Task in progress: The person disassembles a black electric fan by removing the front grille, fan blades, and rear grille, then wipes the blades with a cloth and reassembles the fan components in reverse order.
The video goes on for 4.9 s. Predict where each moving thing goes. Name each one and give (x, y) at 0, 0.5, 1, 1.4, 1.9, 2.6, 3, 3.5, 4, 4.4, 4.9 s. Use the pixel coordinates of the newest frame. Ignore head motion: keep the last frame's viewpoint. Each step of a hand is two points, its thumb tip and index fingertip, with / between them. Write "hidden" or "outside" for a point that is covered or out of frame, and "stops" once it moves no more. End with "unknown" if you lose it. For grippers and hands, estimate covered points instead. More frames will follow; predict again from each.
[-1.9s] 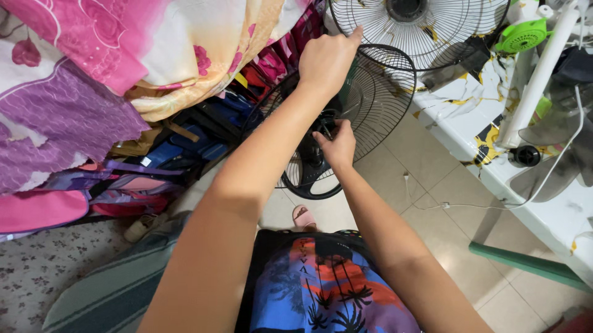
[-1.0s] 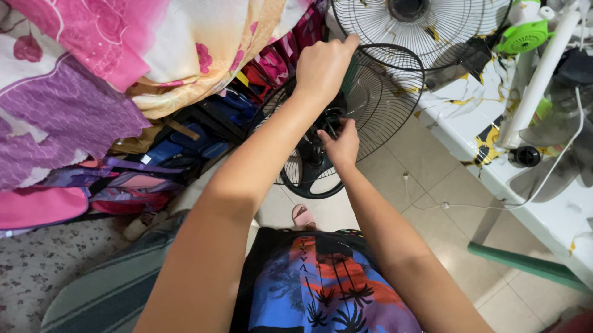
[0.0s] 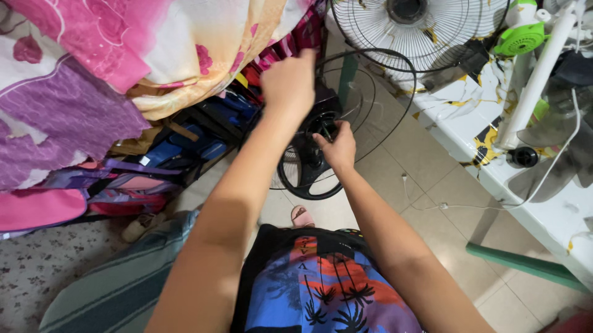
left hand: (310, 73)/(310, 51) (315, 69)/(333, 50) (303, 79)/(321, 55) (284, 90)/(299, 68) (293, 83)/(314, 54) (294, 82)/(315, 49) stops
right hand: (316, 135)/(338, 123) (318, 135)/(339, 125) (318, 133)/(339, 126) (316, 134)/(338, 126) (315, 137)/(337, 124) (332, 119)/(339, 129) (334, 118)/(350, 116) (335, 116)/(353, 114) (339, 117)/(352, 120) (335, 118)/(352, 118) (337, 119)/(355, 115)

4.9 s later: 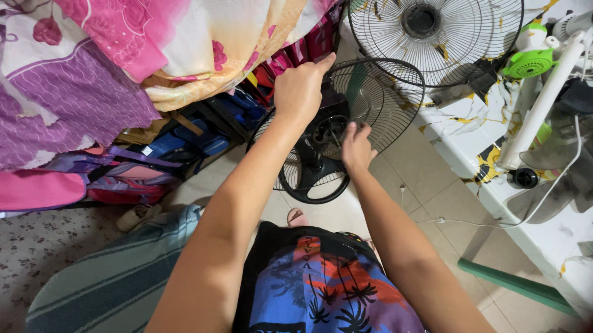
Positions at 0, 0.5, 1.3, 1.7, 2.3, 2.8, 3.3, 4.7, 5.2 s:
black wire rear fan grille: (336, 124) (338, 124) (338, 124) (334, 124) (334, 122) (334, 121) (322, 122) stops
left hand: (311, 80)/(334, 53) (312, 81)/(335, 53) (309, 85)/(331, 55) (305, 86)/(327, 56) (306, 83)/(326, 60) (310, 81)/(328, 60) (295, 87)/(315, 64) (328, 128)/(325, 131) (315, 130)/(321, 141)
right hand: (345, 123)/(362, 120) (327, 124)/(351, 125) (341, 120)/(338, 141) (345, 124)/(324, 138) (333, 121)/(341, 134) (330, 121)/(344, 134) (336, 125)/(320, 143) (348, 137)/(346, 146) (319, 126)/(340, 127)

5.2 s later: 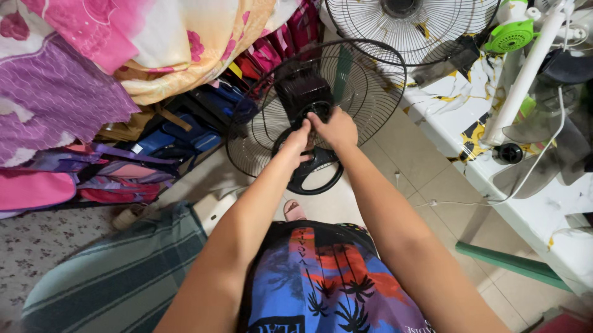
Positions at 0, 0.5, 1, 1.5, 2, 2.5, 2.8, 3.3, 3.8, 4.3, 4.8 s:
black grille lock nut: (318, 114) (320, 119) (304, 122) (311, 128) (329, 109) (336, 116) (341, 127) (337, 122) (329, 123) (320, 131) (312, 130)
left hand: (308, 121)/(315, 131) (301, 121)/(323, 128) (303, 118)/(303, 119) (304, 123)/(307, 130) (326, 119)/(328, 121) (335, 130)/(342, 124) (338, 138)/(343, 135) (330, 123)/(343, 134) (326, 120)/(332, 131) (317, 126)/(312, 141) (308, 127)/(305, 144)
right hand: (312, 116)/(333, 115) (310, 118)/(329, 126) (305, 117)/(315, 131) (320, 120)/(320, 147) (331, 117)/(326, 118) (340, 127)/(338, 131) (347, 135)/(347, 138) (343, 117)/(346, 128) (335, 124)/(337, 129) (324, 125)/(324, 136) (321, 126)/(318, 143)

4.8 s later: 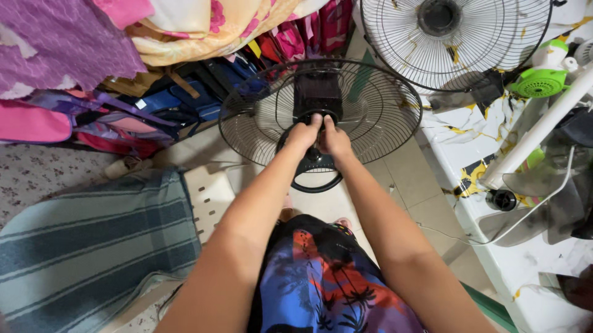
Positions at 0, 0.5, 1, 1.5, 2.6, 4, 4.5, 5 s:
black grille lock nut: (320, 120) (334, 122) (344, 119) (330, 118) (334, 143) stops
left hand: (316, 116)/(310, 133) (332, 116)/(328, 128) (345, 118)/(347, 137) (332, 115)/(328, 127) (356, 139)/(352, 150) (492, 199)/(499, 186) (490, 208)/(517, 175) (527, 211)/(548, 174)
right hand: (329, 118)/(322, 135) (343, 118)/(336, 133) (350, 120)/(350, 131) (332, 118)/(333, 127) (365, 151)/(366, 149) (519, 211)/(531, 202) (499, 206)/(518, 207) (580, 197)/outside

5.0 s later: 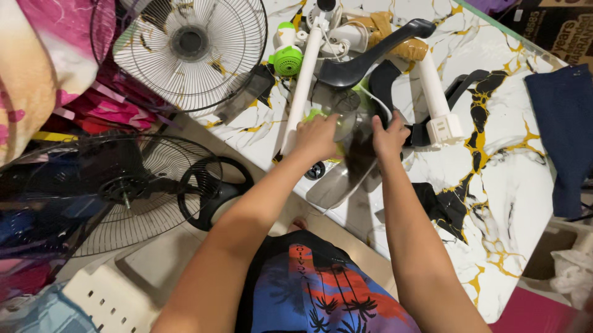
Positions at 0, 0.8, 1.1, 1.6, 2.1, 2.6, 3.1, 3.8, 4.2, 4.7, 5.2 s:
translucent gray three-blade fan propeller: (347, 104) (373, 107) (376, 115) (336, 104) (303, 122) (296, 159) (286, 203) (310, 209) (308, 216) (300, 223) (298, 204)
black cloth: (424, 200) (424, 200) (424, 200) (424, 200) (407, 186) (354, 159) (299, 221) (331, 215) (324, 228) (341, 212) (355, 194)
left hand: (337, 151)/(333, 117) (336, 132)/(335, 117) (314, 107)/(298, 98) (324, 113)/(328, 111) (308, 131)/(292, 125) (295, 168)/(296, 162) (285, 212)/(281, 195) (304, 211)/(268, 193) (305, 219)/(306, 180) (300, 231)/(297, 205) (301, 212)/(288, 188)
right hand: (374, 119)/(396, 112) (393, 126)/(393, 123) (420, 134)/(412, 130) (360, 153)/(353, 139) (386, 175)/(399, 163) (372, 166)/(373, 155) (313, 214)/(312, 203) (343, 202)/(343, 197) (337, 208)/(328, 200) (359, 198)/(350, 190) (361, 188)/(364, 179)

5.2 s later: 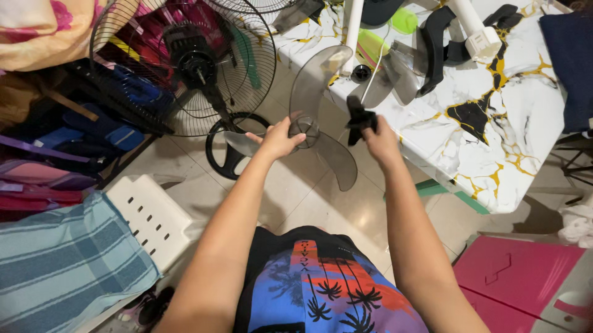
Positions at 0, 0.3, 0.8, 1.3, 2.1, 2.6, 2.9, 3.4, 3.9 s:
translucent gray three-blade fan propeller: (303, 130) (318, 143) (314, 153) (305, 153) (304, 149) (301, 143) (305, 139) (279, 122) (297, 121)
black cloth: (359, 119) (327, 126) (357, 99) (365, 93) (369, 95) (341, 136) (317, 146) (353, 120) (366, 115)
left hand: (305, 138)/(296, 116) (320, 148)/(301, 131) (319, 161)/(304, 139) (312, 154)/(299, 140) (311, 148)/(300, 138) (305, 142)/(289, 127) (305, 135)/(292, 123) (276, 114)/(265, 114) (293, 118)/(286, 124)
right hand: (367, 126)/(371, 117) (328, 131)/(327, 124) (364, 95)/(370, 89) (373, 104)/(372, 79) (365, 115)/(359, 91) (340, 137)/(332, 123) (322, 147)/(323, 137) (360, 134)/(360, 115) (362, 131)/(359, 110)

